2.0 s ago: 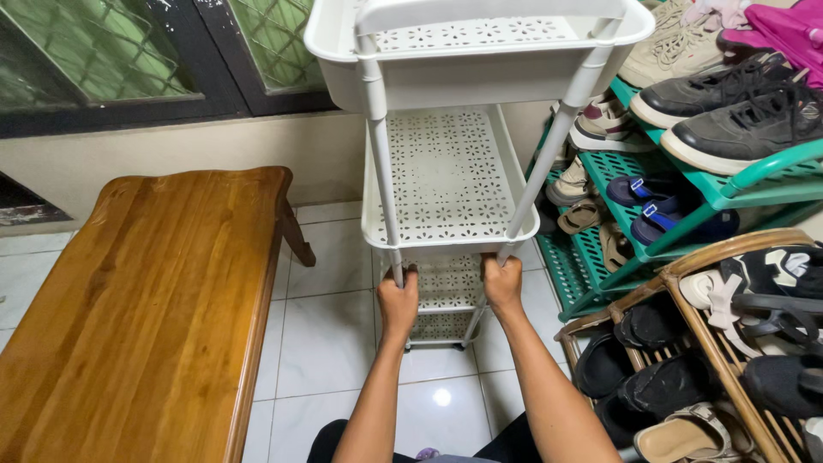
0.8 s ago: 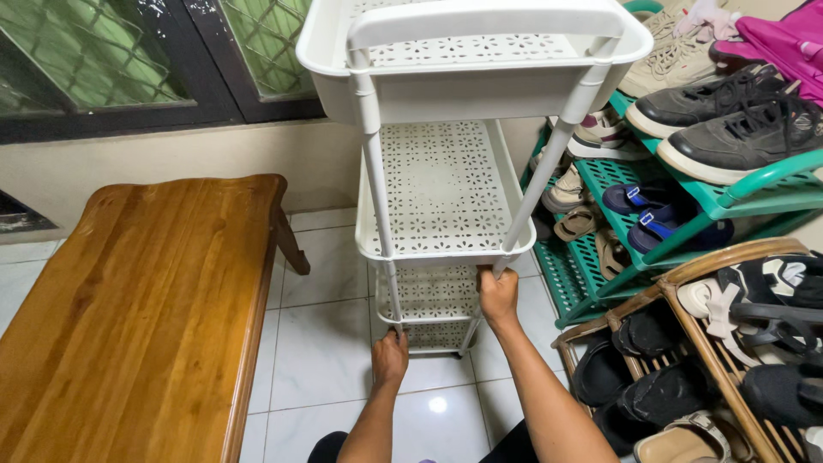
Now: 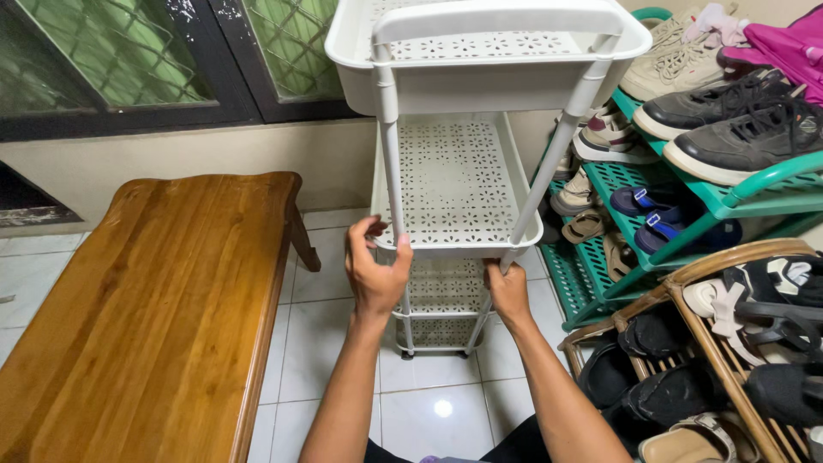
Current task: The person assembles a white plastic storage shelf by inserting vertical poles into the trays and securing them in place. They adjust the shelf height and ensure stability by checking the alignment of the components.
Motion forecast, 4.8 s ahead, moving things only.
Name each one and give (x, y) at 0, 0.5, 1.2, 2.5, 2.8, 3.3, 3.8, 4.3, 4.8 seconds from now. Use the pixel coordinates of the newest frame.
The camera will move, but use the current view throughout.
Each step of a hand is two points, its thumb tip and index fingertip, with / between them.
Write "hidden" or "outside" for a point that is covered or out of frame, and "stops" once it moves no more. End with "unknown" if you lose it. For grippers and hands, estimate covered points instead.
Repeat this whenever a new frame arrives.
left hand: (401, 241)/(375, 224) (405, 206)/(401, 214) (402, 206)/(399, 219) (403, 207)/(401, 217) (404, 207)/(400, 218) (404, 205)/(404, 215) (417, 203)/(407, 210) (422, 181)/(407, 210) (420, 189)/(394, 207)
right hand: (487, 260)/(487, 267) (476, 330)/(498, 317) (463, 324)/(460, 319) (525, 300)/(523, 296) (570, 214)/(565, 196) (559, 186)/(526, 211) stops

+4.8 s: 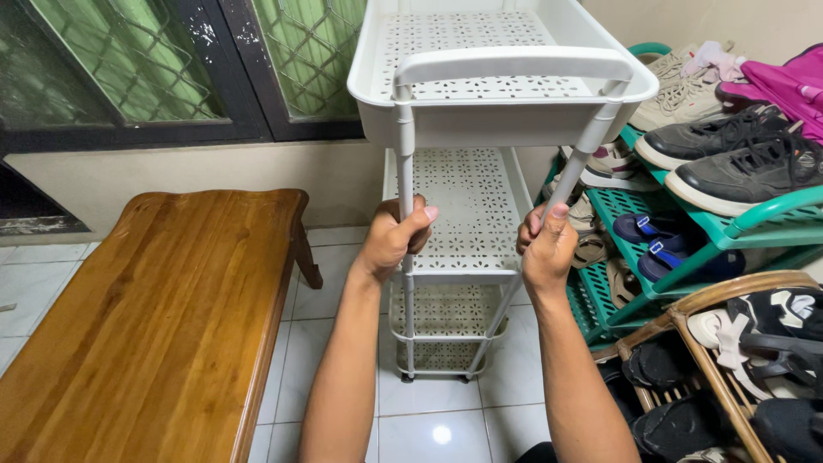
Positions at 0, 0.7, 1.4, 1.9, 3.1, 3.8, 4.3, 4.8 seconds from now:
white plastic four-tier storage cart: (462, 211) (462, 212) (459, 210) (451, 209) (457, 209) (442, 204) (449, 201) (446, 196)
left hand: (432, 212)/(407, 229) (433, 223)/(420, 246) (439, 283)/(396, 258) (405, 258)/(370, 245) (458, 280)/(419, 252) (374, 248)/(356, 210) (378, 221)/(357, 210) (367, 217)/(347, 204)
right hand: (565, 210)/(535, 232) (567, 210)/(537, 231) (541, 236)/(530, 227) (526, 263)/(517, 260) (501, 239)/(515, 214) (470, 256)/(491, 227) (549, 212)/(559, 200) (545, 217)/(554, 205)

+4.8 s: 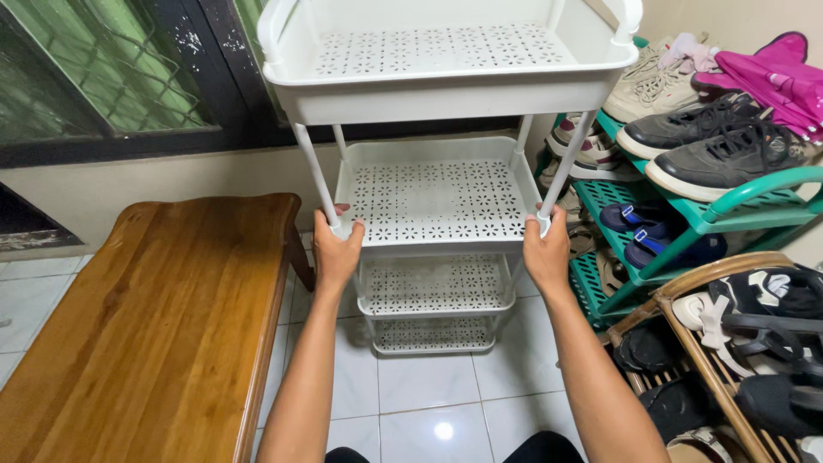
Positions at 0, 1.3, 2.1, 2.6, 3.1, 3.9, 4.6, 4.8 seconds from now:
white plastic four-tier storage cart: (437, 201) (434, 173) (438, 186) (438, 187) (435, 181) stops
left hand: (360, 223)/(340, 210) (278, 38)/(301, 41) outside outside outside (417, 64)/(377, 106) stops
right hand: (533, 219)/(543, 207) (635, 32)/(619, 8) (630, 38)/(618, 10) (630, 37)/(619, 9) (632, 38)/(623, 1) outside outside outside

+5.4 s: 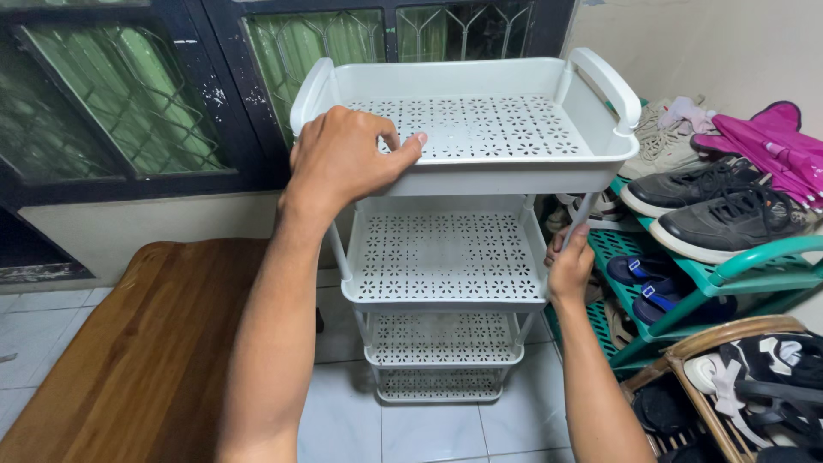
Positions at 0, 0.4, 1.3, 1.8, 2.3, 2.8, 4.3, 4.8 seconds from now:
left hand: (418, 142)/(393, 146) (306, 216)/(278, 195) (345, 229)/(353, 248) (349, 230)/(356, 248) (347, 231)/(355, 248) (317, 214)/(324, 209) (454, 301)/(436, 275) (473, 281)/(451, 268)
right hand: (585, 227)/(557, 242) (582, 226)/(555, 244) (521, 258)/(536, 249) (544, 250)/(541, 253) (519, 222)/(538, 190) (511, 232)/(525, 197) (510, 234)/(526, 198) (538, 223)/(535, 217)

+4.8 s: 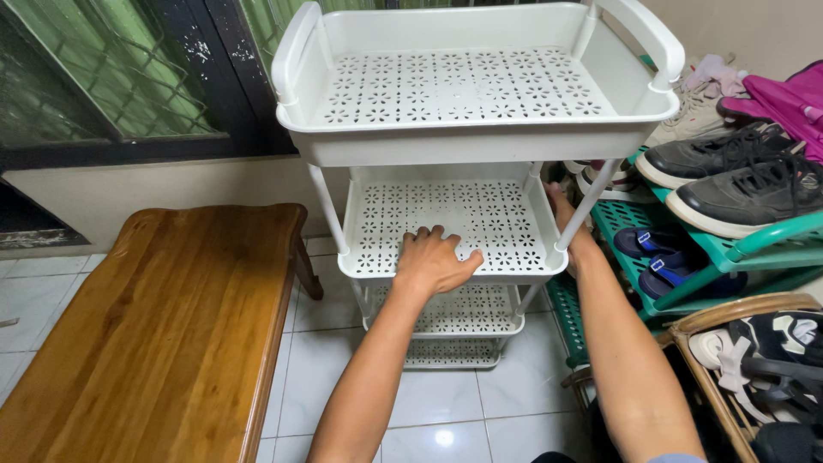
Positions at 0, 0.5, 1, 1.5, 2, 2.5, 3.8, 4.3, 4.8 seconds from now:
white plastic four-tier storage cart: (449, 226) (449, 228) (449, 228) (453, 225) (442, 221) (443, 219) (441, 194) (442, 185) (445, 185)
left hand: (477, 254)/(454, 241) (479, 257)/(456, 242) (479, 258)/(456, 242) (483, 251)/(460, 229) (355, 293)/(322, 281) (378, 318)/(365, 304) (369, 223)/(353, 212) (374, 215)/(353, 203) (375, 218)/(351, 209)
right hand: (548, 195)/(544, 188) (476, 360)/(490, 338) (457, 340)/(483, 292) (501, 325)/(516, 312) (549, 218)/(556, 209) (548, 210)/(541, 213) (528, 213)/(528, 200) (533, 201)/(528, 195) (538, 206)/(534, 203)

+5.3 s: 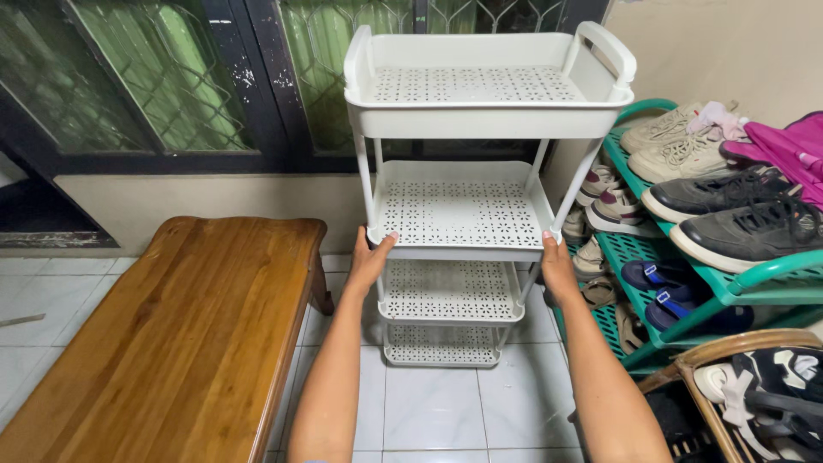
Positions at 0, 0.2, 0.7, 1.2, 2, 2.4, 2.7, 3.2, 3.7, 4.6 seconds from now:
left hand: (394, 237)/(378, 228) (393, 233)/(378, 225) (374, 81)/(338, 33) (376, 56)/(352, 16) (344, 45)/(356, 67) (344, 56)/(358, 72) (344, 52)/(353, 78) (338, 47)/(353, 76) (343, 1)/outside (488, 79)/(449, 58)
right hand: (549, 235)/(547, 231) (547, 232)/(545, 229) (624, 112)/(657, 89) (614, 57)/(607, 33) (618, 52)/(621, 22) stops

